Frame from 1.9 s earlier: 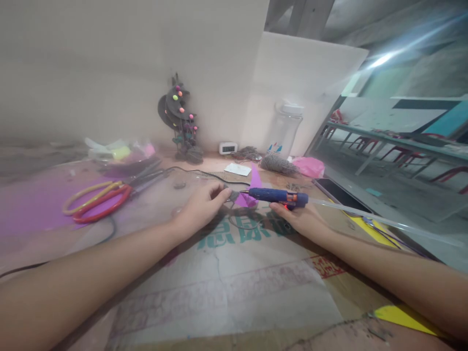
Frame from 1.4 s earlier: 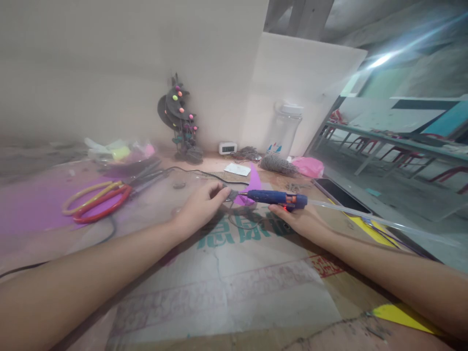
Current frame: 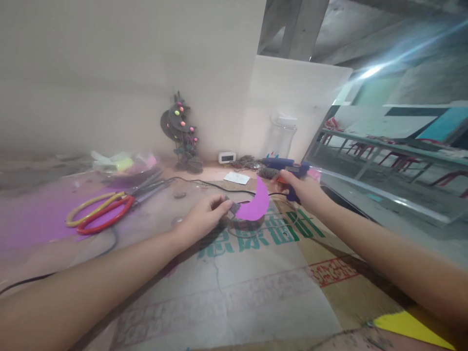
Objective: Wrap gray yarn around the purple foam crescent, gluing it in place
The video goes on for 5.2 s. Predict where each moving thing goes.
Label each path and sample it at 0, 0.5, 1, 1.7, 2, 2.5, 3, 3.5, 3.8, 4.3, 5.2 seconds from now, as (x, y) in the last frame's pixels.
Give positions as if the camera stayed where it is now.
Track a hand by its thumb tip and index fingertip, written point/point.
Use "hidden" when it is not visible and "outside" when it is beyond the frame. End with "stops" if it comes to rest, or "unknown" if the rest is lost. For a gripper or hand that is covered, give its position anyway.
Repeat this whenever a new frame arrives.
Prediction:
blue hot glue gun: (285, 167) (249, 166) stops
purple foam crescent: (260, 205) (259, 205) (250, 191) (243, 207) (250, 210) (247, 219) (254, 219) (256, 223) (258, 226) (260, 230) (277, 229)
gray yarn strand: (235, 209) (236, 208) (228, 200) (232, 203) (234, 207) (235, 212) (238, 213) (239, 216) (240, 219) (243, 221) (243, 223)
left hand: (233, 201)/(223, 213) (234, 202)/(225, 214) (225, 192)/(219, 206) (230, 199)/(223, 210) (232, 201)/(221, 212) (237, 206)/(226, 218) (236, 207)/(226, 219) (238, 208)/(229, 221) (238, 212)/(228, 224) (241, 216)/(232, 228) (243, 217)/(233, 228)
right hand: (281, 170)/(274, 182) (248, 171)/(250, 168) (265, 185)/(273, 194) (241, 202)/(231, 199) (253, 199)/(251, 204) (236, 206)/(239, 208) (248, 202)/(252, 205) (251, 208)/(253, 211) (251, 209)/(252, 212) (252, 208)/(253, 210) (262, 204)/(252, 197)

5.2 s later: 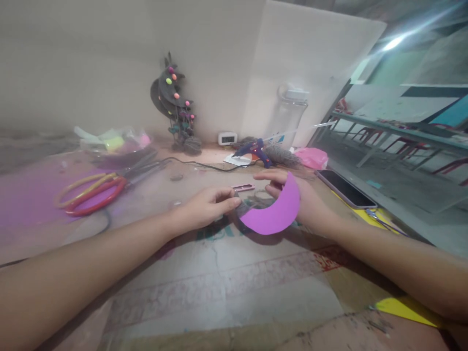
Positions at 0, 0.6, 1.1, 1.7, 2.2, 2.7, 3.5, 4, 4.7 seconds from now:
blue hot glue gun: (253, 148) (253, 148) (253, 148) (253, 148) (253, 148) (253, 148) (253, 148) (252, 149) (286, 164)
purple foam crescent: (282, 214) (282, 218) (282, 219) (284, 217) (274, 186) (247, 234) (242, 231) stops
gray yarn strand: (244, 208) (244, 211) (245, 212) (246, 211) (239, 192) (242, 198) (241, 195) stops
left hand: (244, 201)/(234, 212) (244, 202)/(233, 213) (245, 205)/(234, 216) (245, 202)/(233, 213) (235, 186)/(226, 197) (240, 191)/(234, 203) stops
right hand: (266, 187)/(255, 180) (255, 210)/(256, 209) (254, 206)/(256, 208) (257, 200)/(256, 206) (263, 198)/(262, 194) (264, 220)/(257, 225) (276, 173)/(276, 162) (258, 160)/(261, 153) (275, 179)/(274, 182)

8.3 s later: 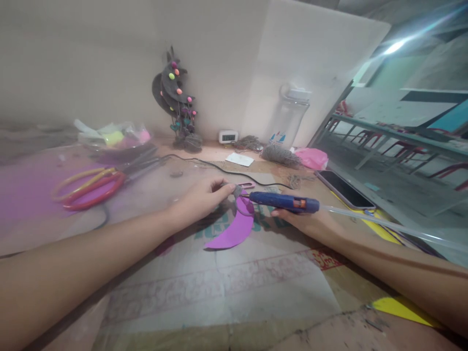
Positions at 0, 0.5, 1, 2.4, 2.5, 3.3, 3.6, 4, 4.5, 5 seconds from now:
blue hot glue gun: (283, 202) (285, 200) (285, 199) (298, 151) (283, 145) (257, 148) stops
right hand: (272, 210)/(281, 212) (273, 207)/(281, 212) (274, 206)/(281, 210) (288, 160)/(283, 164) (277, 154)/(278, 155) (262, 155)/(266, 150) (271, 166)/(269, 163) (255, 200)/(248, 186) (256, 203)/(253, 208) (258, 203)/(254, 197)

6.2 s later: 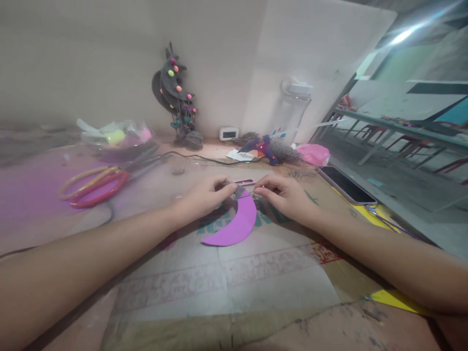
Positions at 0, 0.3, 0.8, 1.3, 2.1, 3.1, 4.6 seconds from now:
purple foam crescent: (241, 227) (241, 230) (242, 232) (243, 237) (243, 242) (247, 218) (245, 225)
gray yarn strand: (242, 193) (242, 195) (243, 196) (245, 199) (246, 200) (241, 183) (243, 189)
left hand: (240, 186)/(234, 198) (240, 189)/(235, 200) (241, 191)/(235, 202) (243, 195)/(236, 205) (244, 196)/(236, 206) (238, 182)/(235, 189) (239, 182)/(233, 191)
right hand: (256, 189)/(256, 193) (255, 189)/(256, 195) (254, 190)/(254, 196) (254, 191)/(254, 197) (253, 192)/(253, 199) (252, 190)/(260, 203) (252, 192)/(246, 179)

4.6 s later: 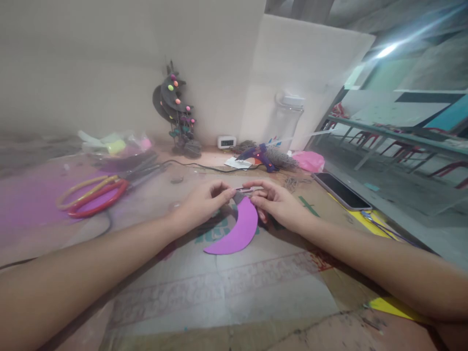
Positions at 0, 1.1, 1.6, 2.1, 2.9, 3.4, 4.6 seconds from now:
purple foam crescent: (243, 233) (242, 237) (245, 242) (247, 248) (242, 230) stops
gray yarn strand: (241, 197) (241, 200) (242, 205) (244, 207) (240, 196) (237, 193) (239, 197)
left hand: (237, 190)/(231, 199) (239, 193)/(233, 203) (241, 198)/(235, 208) (243, 202)/(236, 211) (238, 190)/(233, 201) (240, 199)/(240, 203) (238, 195)/(233, 204)
right hand: (249, 200)/(243, 187) (253, 197)/(252, 200) (252, 199)/(252, 202) (252, 197)/(252, 201) (247, 205)/(257, 217) stops

